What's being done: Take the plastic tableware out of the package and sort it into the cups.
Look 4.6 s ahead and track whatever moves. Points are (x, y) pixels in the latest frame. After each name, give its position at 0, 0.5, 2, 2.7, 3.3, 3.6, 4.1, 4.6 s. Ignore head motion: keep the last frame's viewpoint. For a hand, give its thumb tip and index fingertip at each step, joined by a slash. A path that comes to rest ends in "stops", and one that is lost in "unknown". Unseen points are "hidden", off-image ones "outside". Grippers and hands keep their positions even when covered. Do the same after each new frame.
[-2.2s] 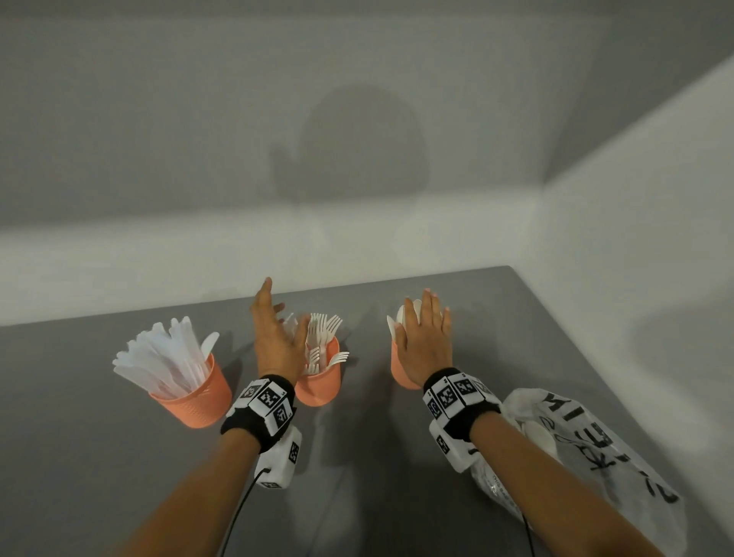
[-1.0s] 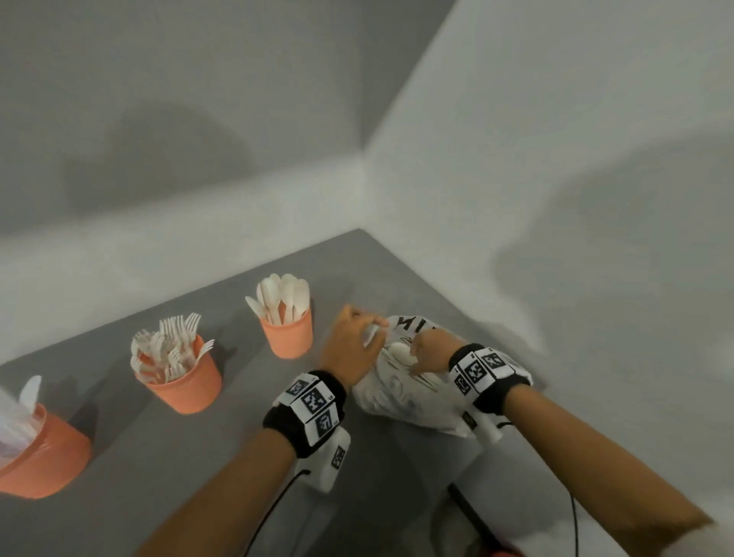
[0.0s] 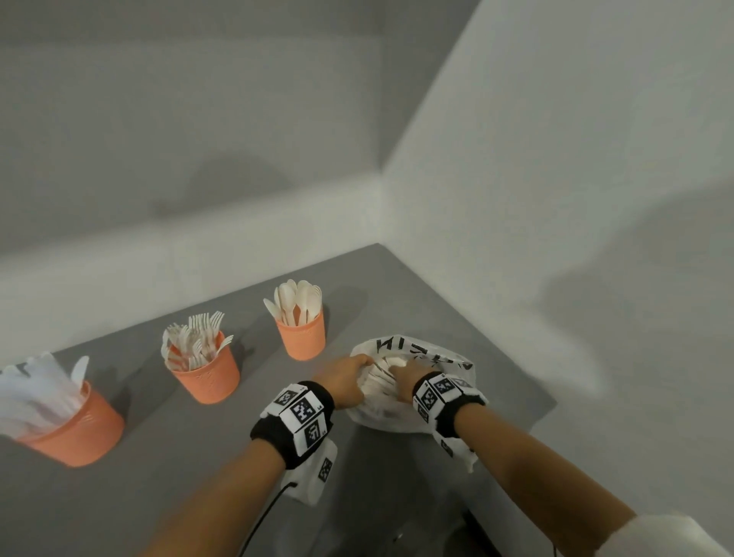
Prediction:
white plastic bag with black lettering: (407, 385) (402, 380) (399, 395) (365, 371) stops
bunch of white plastic cutlery: (380, 379) (383, 370) (399, 360) (380, 279) (232, 332) (191, 341) (172, 355) (173, 353)
left hand: (356, 391)/(371, 358) (357, 383)/(374, 352) (357, 368)/(365, 338) (323, 326)/(339, 331) (233, 373)/(244, 368) (206, 390)/(220, 372) (204, 380)/(210, 372) (148, 341)/(145, 353)
right hand: (392, 392)/(394, 373) (387, 387)/(395, 368) (395, 384)/(402, 361) (360, 285)/(361, 287) (195, 337)/(210, 339) (165, 347)/(172, 341) (146, 368)/(144, 368) (141, 373)/(145, 371)

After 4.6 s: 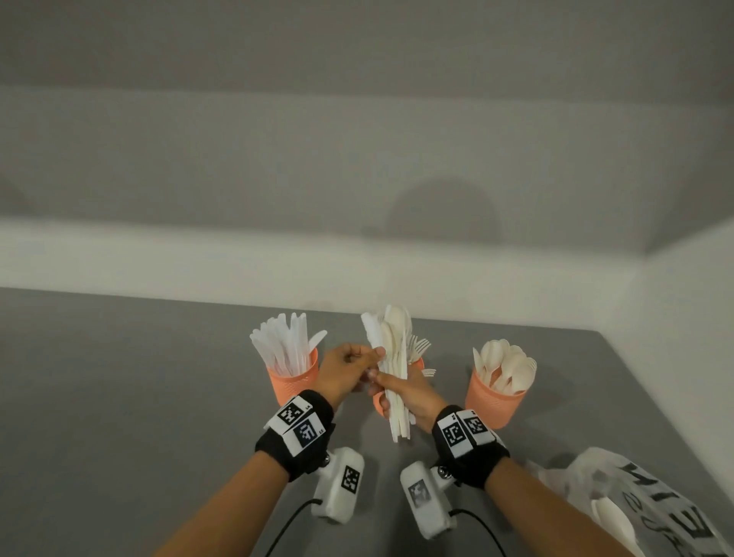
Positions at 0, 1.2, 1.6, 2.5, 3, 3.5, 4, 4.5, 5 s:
bunch of white plastic cutlery: (395, 368) (398, 365) (403, 358) (391, 343) (392, 350) (384, 358) (398, 353) (398, 354) (394, 358)
few white plastic knives: hidden (361, 354) (338, 331) (363, 302) (343, 345) (357, 357) (350, 345) (354, 346) (337, 318)
left hand: (383, 348)/(375, 356) (359, 334)/(364, 334) (330, 315)/(343, 320) (376, 307)/(373, 324) (365, 307)/(370, 335) (391, 328)/(387, 332) (377, 320)/(377, 328) (381, 334)/(382, 340) (353, 301)/(358, 313)
right hand: (366, 371)/(369, 371) (377, 359)/(378, 354) (388, 363)/(388, 366) (381, 362)/(376, 354) (375, 337)/(385, 363) (372, 365)/(368, 363) (386, 333)/(374, 348) (379, 338)/(369, 350) (375, 355)/(359, 351)

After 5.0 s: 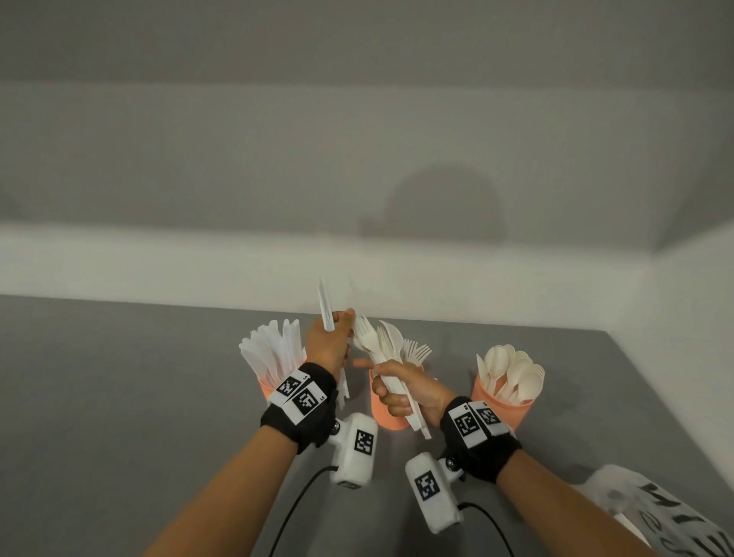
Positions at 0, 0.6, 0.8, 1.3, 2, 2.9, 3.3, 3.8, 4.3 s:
bunch of white plastic cutlery: (392, 370) (388, 363) (387, 367) (389, 356) (390, 348) (404, 360) (403, 358) (414, 356) (434, 361)
few white plastic knives: (331, 327) (339, 353) (325, 356) (262, 286) hidden hidden hidden hidden hidden
few white plastic forks: hidden hidden hidden hidden hidden (343, 323) (369, 333) (364, 345) (362, 325)
left hand: (349, 308)/(353, 321) (367, 331)/(364, 351) (335, 334)/(344, 350) (286, 278)/(278, 307) (350, 312)/(349, 320) (369, 306)/(368, 325) (377, 337)/(382, 350) (389, 317)/(386, 337) (363, 302)/(375, 320)
right hand: (372, 367)/(355, 363) (366, 348)/(355, 351) (365, 353)/(360, 359) (372, 351)/(368, 358) (387, 361)/(384, 359) (391, 350)/(385, 352) (394, 350)/(384, 363) (403, 341)/(387, 350) (415, 345)/(406, 361)

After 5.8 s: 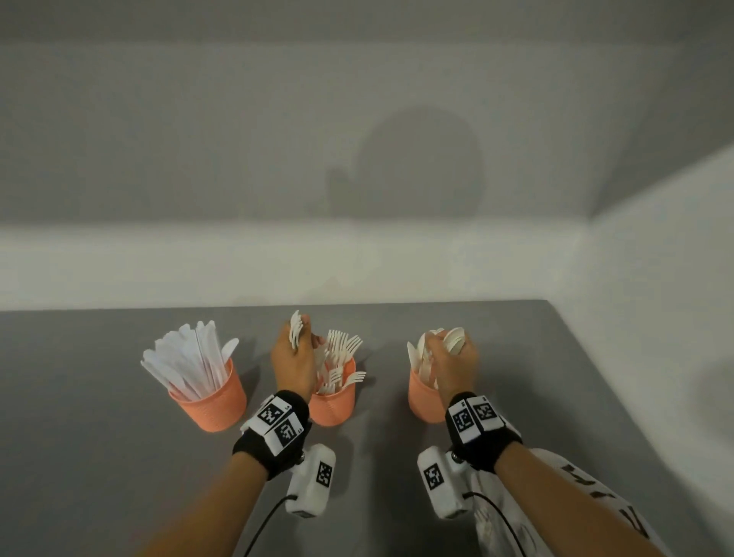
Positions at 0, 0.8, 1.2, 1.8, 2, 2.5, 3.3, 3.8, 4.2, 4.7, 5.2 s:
white plastic bag with black lettering: (573, 503) (573, 503) (573, 503) outside outside outside outside outside outside (561, 504) (561, 504)
bunch of white plastic cutlery: (447, 347) (432, 361) (432, 361) hidden hidden hidden hidden hidden hidden hidden hidden
bunch of white plastic cutlery: hidden hidden hidden hidden (538, 519) (529, 516) (560, 513) (577, 516) (623, 491) (432, 386) (287, 408)
left hand: (303, 315)/(313, 334) (346, 350)/(326, 330) (380, 338)/(362, 305) (552, 500)/(526, 496) (517, 509)/(507, 516) (493, 492)/(516, 499) (503, 474)/(514, 456) (504, 488)/(520, 468) (524, 466)/(538, 469) (381, 382)/(434, 408) (306, 378)/(312, 381)
right hand: (428, 335)/(437, 340) (409, 349)/(420, 345) (433, 329)/(450, 316) outside/(567, 526) outside/(554, 505) outside/(544, 505) outside/(572, 533) (538, 534)/(553, 496) (572, 462)/(588, 488) (397, 368)/(401, 383) (264, 432)/(271, 435)

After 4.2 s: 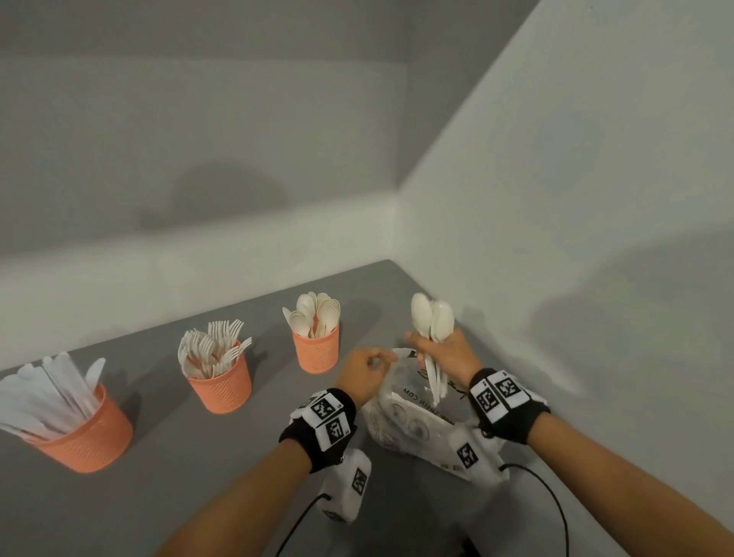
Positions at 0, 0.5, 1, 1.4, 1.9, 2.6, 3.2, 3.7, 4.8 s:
white plastic bag with black lettering: (427, 419) (414, 372) stops
bunch of white plastic cutlery: (434, 339) (303, 319) (185, 383) (188, 375) (192, 363) (188, 363) (194, 356) (218, 349) (213, 338)
white plastic knife: hidden hidden hidden hidden (140, 344) (56, 378) hidden hidden hidden
few white plastic forks: hidden hidden hidden hidden hidden hidden hidden (149, 341) (164, 328)
left hand: (383, 356)/(394, 356) (263, 335)/(311, 340) (193, 350)/(200, 354) (166, 320)/(163, 330) (98, 318)/(103, 327) (33, 366)/(29, 346) (167, 332)/(166, 342) (114, 316)/(131, 315) (206, 315)/(181, 302)
right hand: (406, 336)/(416, 346) (272, 316)/(277, 324) (164, 415)/(172, 408) (161, 370)/(162, 375) (164, 347)/(173, 370) (165, 354)/(160, 377) (176, 352)/(172, 368) (192, 350)/(182, 360) (199, 320)/(194, 330)

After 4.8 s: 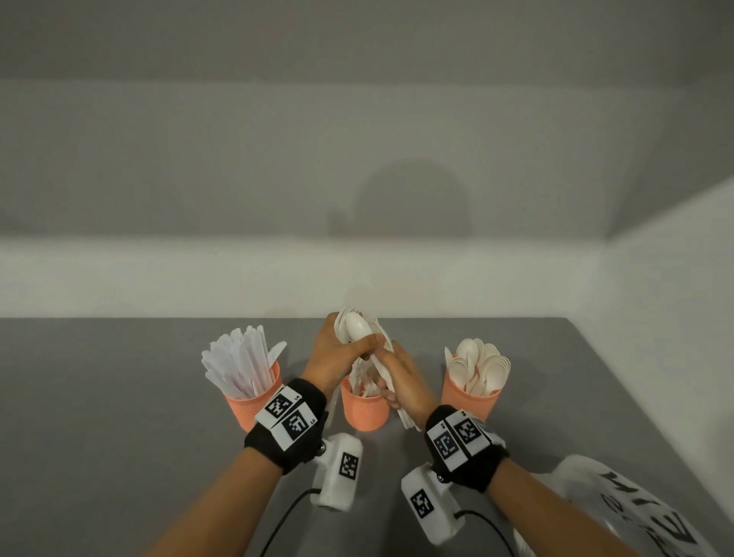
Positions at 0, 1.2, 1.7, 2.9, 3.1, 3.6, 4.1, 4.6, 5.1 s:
white plastic bag with black lettering: (608, 505) (608, 505) (608, 505) (608, 505) (608, 505) (608, 505) (608, 505) outside (603, 545)
bunch of white plastic cutlery: (378, 362) (448, 372) (440, 370) (492, 349) (467, 355) (467, 355) hidden hidden hidden
few white plastic forks: (342, 339) (424, 326) (388, 327) (379, 322) (390, 356) hidden hidden hidden hidden
left hand: (380, 339)/(361, 318) (433, 325)/(426, 324) (414, 314)/(413, 318) (392, 295)/(392, 326) (384, 317)/(389, 329) (403, 353)/(395, 355) (524, 384)/(531, 386) (557, 518)/(560, 489) (548, 491)/(575, 470)
right hand: (373, 342)/(365, 349) (430, 365)/(430, 371) (418, 366)/(425, 386) (473, 332)/(477, 344) (469, 344)/(472, 325) (453, 347)/(466, 333) (565, 378)/(570, 403) (577, 556)/(570, 505) (553, 520)/(549, 478)

